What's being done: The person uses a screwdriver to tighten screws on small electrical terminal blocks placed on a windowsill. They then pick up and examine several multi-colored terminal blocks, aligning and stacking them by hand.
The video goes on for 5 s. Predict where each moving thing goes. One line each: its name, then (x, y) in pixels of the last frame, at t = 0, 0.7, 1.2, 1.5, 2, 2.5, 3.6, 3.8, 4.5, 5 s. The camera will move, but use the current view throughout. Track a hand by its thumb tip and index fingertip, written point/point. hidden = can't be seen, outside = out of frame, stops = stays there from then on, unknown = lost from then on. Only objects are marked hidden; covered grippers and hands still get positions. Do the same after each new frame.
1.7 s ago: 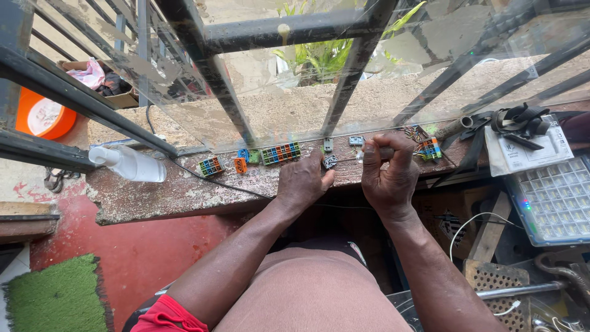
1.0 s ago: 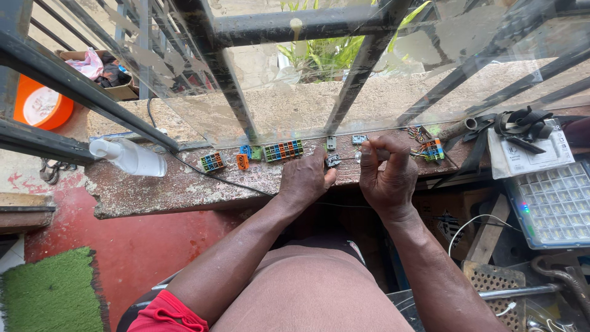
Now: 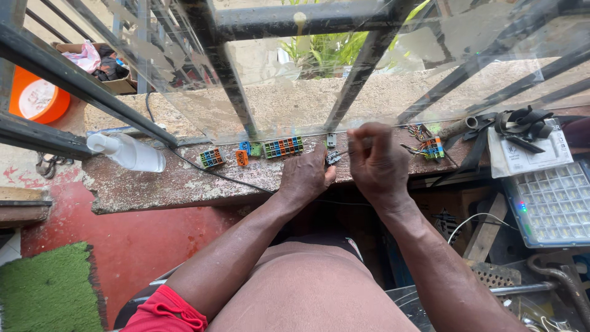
clear-handled screwdriver: (348, 152) (364, 152) (367, 154) (365, 156) (365, 154) (366, 150) (370, 153) (366, 149) (363, 140) (363, 141)
left hand: (334, 168)/(323, 156) (322, 161)/(319, 167) (326, 165)/(324, 170) (322, 159)/(317, 166) (321, 161)/(318, 164) (322, 163)/(315, 165) (320, 165)/(316, 171) (317, 164)/(314, 170) (319, 163)/(318, 167) (316, 161)/(314, 165)
right hand: (351, 133)/(366, 130) (348, 151)/(369, 141) (348, 150)/(370, 143) (346, 152)/(368, 145) (345, 152)/(369, 143) (349, 148)/(375, 140) (353, 144)/(377, 140) (352, 144)/(374, 137) (347, 132)/(370, 129) (344, 133)/(369, 128)

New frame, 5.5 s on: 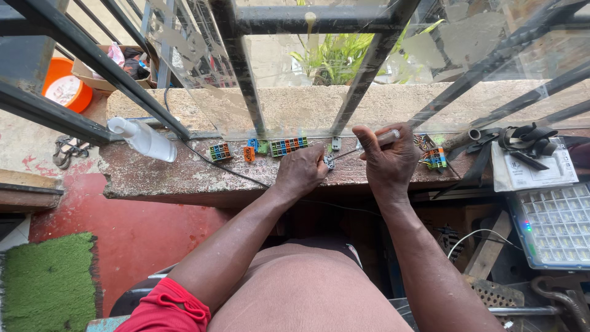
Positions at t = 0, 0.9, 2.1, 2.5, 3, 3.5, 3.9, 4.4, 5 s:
clear-handled screwdriver: (371, 145) (365, 143) (362, 172) (362, 190) (362, 180) (363, 176) (363, 161) stops
left hand: (318, 159)/(318, 164) (336, 173)/(329, 155) (337, 175)/(329, 158) (335, 172)/(329, 154) (315, 155)/(317, 157) (314, 159)/(316, 152) (320, 154)/(320, 156) (316, 152)/(320, 151) (315, 158)/(318, 154)
right hand: (358, 132)/(375, 136) (349, 147)/(349, 145) (342, 168)/(344, 166) (343, 183)/(347, 178) (344, 173)/(348, 171) (345, 169)/(347, 166) (346, 157)/(348, 159) stops

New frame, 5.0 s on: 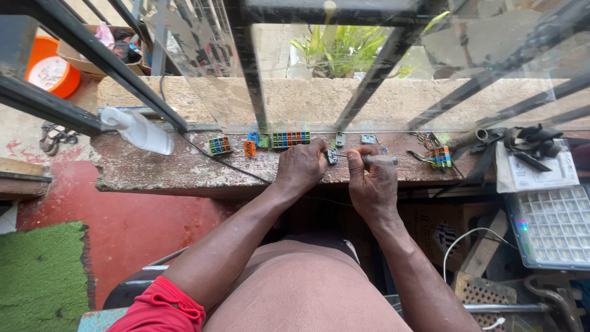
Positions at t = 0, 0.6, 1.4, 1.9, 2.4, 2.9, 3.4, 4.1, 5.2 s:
clear-handled screwdriver: (369, 159) (355, 182) (360, 177) (356, 136) (357, 156) (357, 160) (379, 157) (413, 142) (336, 147)
small gray terminal block: (332, 156) (329, 156) (329, 158) (329, 159) (331, 157) (329, 156) (330, 159) (325, 153) (301, 158)
left hand: (317, 154)/(320, 151) (322, 152)/(324, 148) (317, 158)/(319, 153) (316, 150)/(318, 154) (320, 150)/(320, 155) (297, 146)/(299, 157) (334, 176)/(328, 153) (328, 165)/(322, 144) (295, 170)/(294, 144)
right hand: (350, 151)/(351, 154) (340, 174)/(345, 168) (349, 166)/(350, 165) (344, 133)/(349, 137) (343, 153)/(344, 155) (344, 155)/(346, 158) (371, 146)/(366, 147) (391, 156)/(398, 156) (311, 164)/(309, 155)

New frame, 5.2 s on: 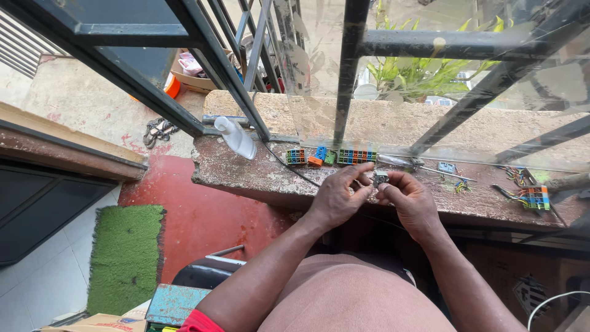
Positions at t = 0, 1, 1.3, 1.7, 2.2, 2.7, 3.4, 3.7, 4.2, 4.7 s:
small gray terminal block: (381, 178) (400, 178) (406, 180) (410, 175) (408, 173) (395, 174) (391, 174) stops
long multicolored terminal block strip: (357, 157) (358, 156) (359, 160) (369, 166) (368, 169) (370, 171) (367, 173) stops
left hand: (370, 189)/(372, 164) (355, 162)/(358, 148) (356, 170)/(358, 154) (366, 176)/(373, 152) (362, 178)/(376, 156) (364, 181)/(377, 158) (364, 182)/(375, 162) stops
right hand: (384, 185)/(382, 176) (400, 181)/(400, 169) (406, 184)/(409, 173) (419, 179)/(415, 166) (415, 178)/(413, 168) (395, 187)/(400, 164) stops

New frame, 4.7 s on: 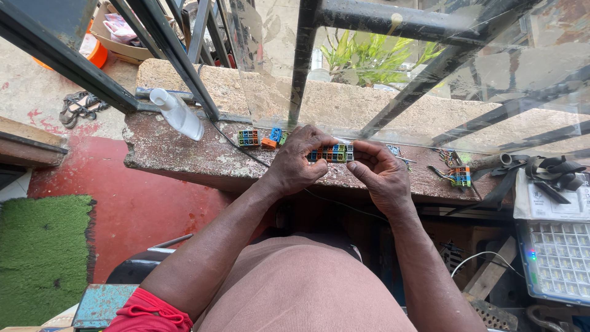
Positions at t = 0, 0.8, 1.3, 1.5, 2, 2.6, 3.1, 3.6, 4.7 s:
long multicolored terminal block strip: (326, 153) (327, 158) (331, 159) (332, 160) (335, 162) (334, 160) (334, 162) (333, 163) (338, 158)
left hand: (322, 162)/(333, 143) (324, 165)/(334, 149) (332, 163)/(333, 152) (334, 164)/(335, 156) (336, 163)/(336, 160) (336, 151)/(341, 151) (341, 167)/(340, 156) (340, 167)/(340, 159) (348, 168)/(340, 150)
right hand: (352, 167)/(355, 145) (356, 165)/(355, 156) (361, 161)/(355, 154) (362, 159)/(356, 155) (363, 156)/(359, 157) (362, 153)/(351, 149) (364, 152)/(354, 154) (362, 153)/(352, 156) (362, 145)/(358, 133)

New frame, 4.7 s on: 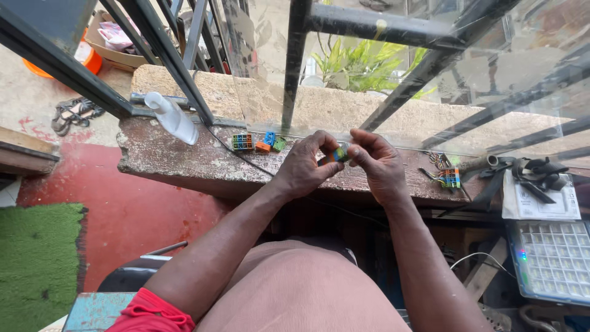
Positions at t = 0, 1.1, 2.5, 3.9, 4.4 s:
small gray terminal block: (346, 150) (312, 146) (323, 145) (319, 144) (318, 145)
long multicolored terminal block strip: (333, 157) hidden (316, 158) (314, 156) (311, 159)
short metal pipe: (478, 164) (478, 164) (478, 164) (471, 136) (330, 130)
left hand: (342, 167)/(334, 149) (317, 157)/(317, 141) (320, 141)/(322, 141) (312, 154)/(317, 137) (311, 152)/(318, 137)
right hand: (356, 144)/(352, 132) (320, 150)/(319, 137) (329, 140)/(329, 142) (457, 134)/(481, 124) (318, 143)/(328, 106)

